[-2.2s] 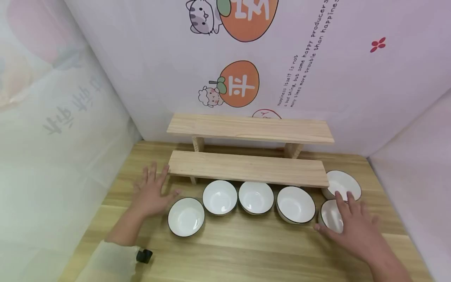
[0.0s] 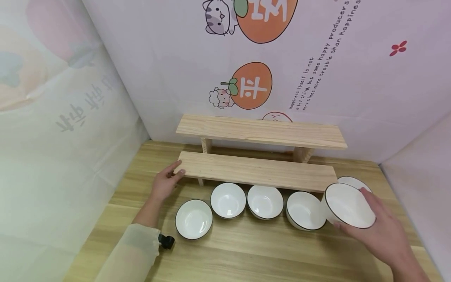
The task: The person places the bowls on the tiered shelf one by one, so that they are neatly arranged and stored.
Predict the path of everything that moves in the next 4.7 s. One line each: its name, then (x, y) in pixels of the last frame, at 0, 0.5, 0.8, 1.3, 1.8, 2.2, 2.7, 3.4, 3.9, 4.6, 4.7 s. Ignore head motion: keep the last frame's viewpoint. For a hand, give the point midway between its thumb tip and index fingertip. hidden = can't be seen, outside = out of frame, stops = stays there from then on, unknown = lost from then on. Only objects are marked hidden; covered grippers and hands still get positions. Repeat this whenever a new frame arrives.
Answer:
white bowl with dark rim: (348, 207) (338, 195) (332, 188) (319, 180) (308, 171) (298, 165) (284, 157) (266, 147) (255, 139) (243, 132) (241, 131)
right hand: (354, 204) (343, 192) (337, 185) (324, 177) (312, 168) (302, 162) (289, 154) (270, 145) (260, 137) (247, 130) (245, 129)

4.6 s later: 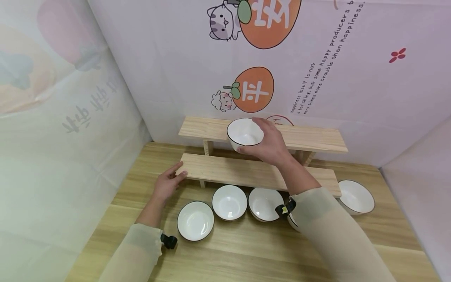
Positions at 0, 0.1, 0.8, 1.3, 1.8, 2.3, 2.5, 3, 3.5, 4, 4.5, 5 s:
white bowl with dark rim: (245, 135) (243, 134) (229, 127) (224, 123) stops
right hand: (249, 133) (247, 132) (233, 124) (229, 121) (227, 120) (233, 123) (238, 126) (251, 131) (262, 138) (271, 144) (281, 149) (295, 156)

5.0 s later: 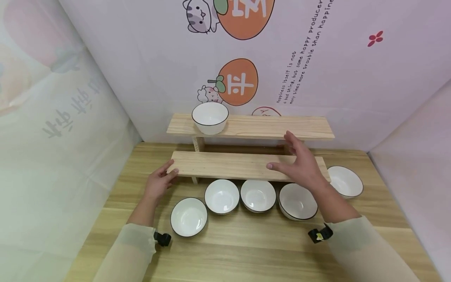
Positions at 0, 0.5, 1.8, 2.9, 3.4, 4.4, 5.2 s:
right hand: (282, 147) (296, 153) (325, 168) (347, 178) (350, 182) (350, 182) (358, 183)

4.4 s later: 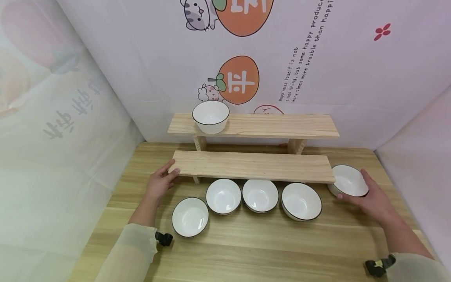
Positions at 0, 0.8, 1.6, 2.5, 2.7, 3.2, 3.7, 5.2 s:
white bowl with dark rim: (349, 183) (355, 184) (358, 178) (355, 172) (351, 171) (339, 164) (327, 155) (275, 133)
right hand: (356, 181) (364, 183) (368, 176) (366, 170) (358, 170) (348, 164) (337, 152) (284, 130)

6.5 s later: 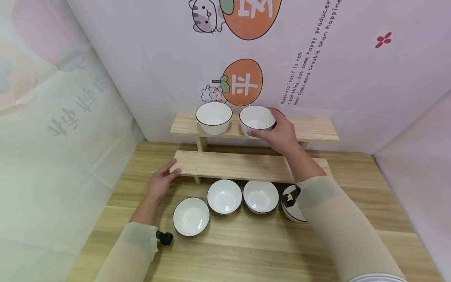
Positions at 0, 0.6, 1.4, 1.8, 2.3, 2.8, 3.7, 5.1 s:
right hand: (261, 119) (261, 114) (270, 117) (283, 122) (288, 130) (293, 140) (303, 160) (310, 191)

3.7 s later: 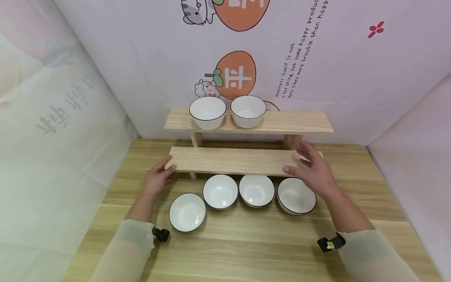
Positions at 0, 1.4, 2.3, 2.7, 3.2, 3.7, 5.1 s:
white bowl with dark rim: (296, 197) (296, 197) (298, 197) (297, 197) (299, 197) (301, 196) (303, 180)
right hand: (297, 153) (305, 185) (303, 195) (303, 195) (304, 196) (307, 195) (309, 178)

